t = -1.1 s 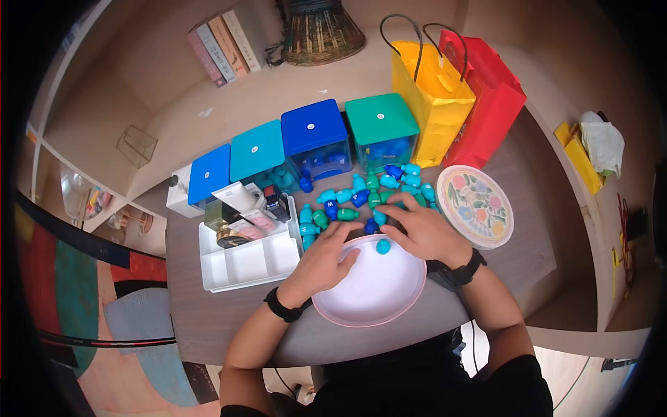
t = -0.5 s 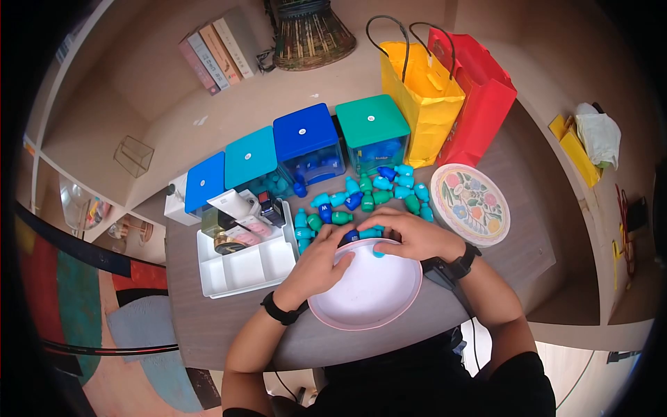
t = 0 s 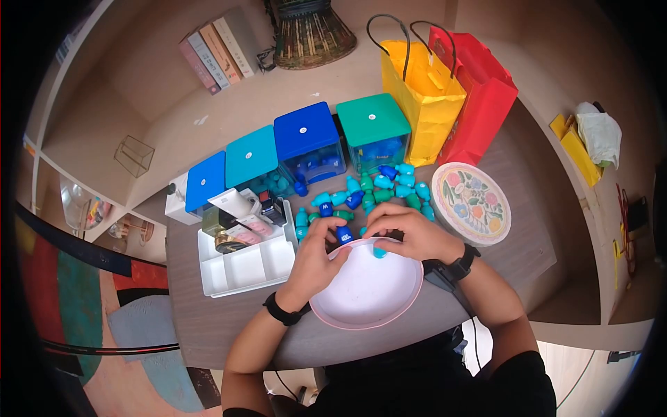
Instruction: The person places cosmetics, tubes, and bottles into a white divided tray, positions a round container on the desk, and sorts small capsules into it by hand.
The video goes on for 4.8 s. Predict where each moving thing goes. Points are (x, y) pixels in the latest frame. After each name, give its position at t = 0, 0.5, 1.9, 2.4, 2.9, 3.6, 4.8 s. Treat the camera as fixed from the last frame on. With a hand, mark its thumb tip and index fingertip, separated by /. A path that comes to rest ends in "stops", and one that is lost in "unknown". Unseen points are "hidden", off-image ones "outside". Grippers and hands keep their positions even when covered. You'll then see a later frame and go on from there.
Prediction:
dark blue capsule: (344, 235) (357, 257) hidden (366, 256) stops
turquoise capsule: hidden hidden (359, 248) (353, 255) (348, 266) (345, 258) (358, 261)
turquoise capsule: hidden hidden hidden hidden hidden (395, 224) (392, 237)
green capsule: hidden hidden hidden hidden (389, 220) (378, 219) (400, 263)
left hand: (349, 251)/(341, 224) (358, 266)/(359, 251) (361, 260)/(354, 234) (352, 266)/(352, 246) (356, 267)/(336, 266) (359, 265)/(349, 252) (355, 270)/(360, 252)
right hand: (377, 248)/(365, 240) (380, 233)/(366, 226) (372, 260)/(368, 243) (400, 214)/(387, 187) (387, 232)/(371, 213) (378, 227)/(375, 216) (388, 255)/(385, 236)

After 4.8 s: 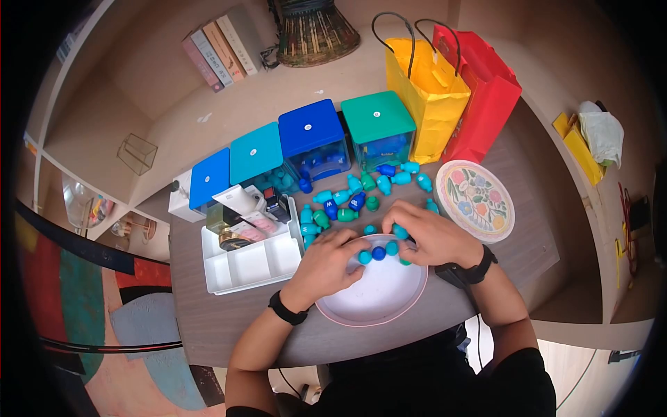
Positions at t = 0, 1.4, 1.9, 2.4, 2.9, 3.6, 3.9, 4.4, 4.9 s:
round pink container: (372, 279) (372, 279) (372, 279) (386, 282) (375, 266) stops
dark blue capsule: (378, 253) (374, 259) (375, 260) (354, 266) stops
turquoise capsule: (365, 256) (364, 240) stops
turquoise capsule: (400, 231) (360, 246) (360, 246) (360, 246) (360, 246) (360, 246) hidden hidden hidden
green capsule: (405, 260) (365, 226) stops
turquoise capsule: hidden hidden (390, 193) (392, 204) (380, 226) stops
turquoise capsule: (310, 241) (310, 241) (310, 241) (310, 241) (312, 247) (323, 234) (349, 249) (362, 259) (358, 252)
green capsule: hidden hidden hidden hidden hidden (405, 203) (395, 229) (401, 241) (395, 241)
left hand: (360, 267)/(365, 249) (363, 266)/(363, 252) (366, 263)/(367, 246) (362, 292)/(354, 264) (312, 262)/(311, 236) (324, 244)/(318, 224) (348, 256)/(347, 236) (357, 271)/(366, 256) (349, 262)/(354, 247)
right hand: (393, 252)/(391, 233) (388, 234)/(384, 208) (394, 230)/(381, 195) (394, 216)/(389, 201) (389, 233)/(385, 221) (404, 207)/(398, 199) (394, 240)/(392, 229) (395, 247)/(395, 239) (401, 256)/(397, 235)

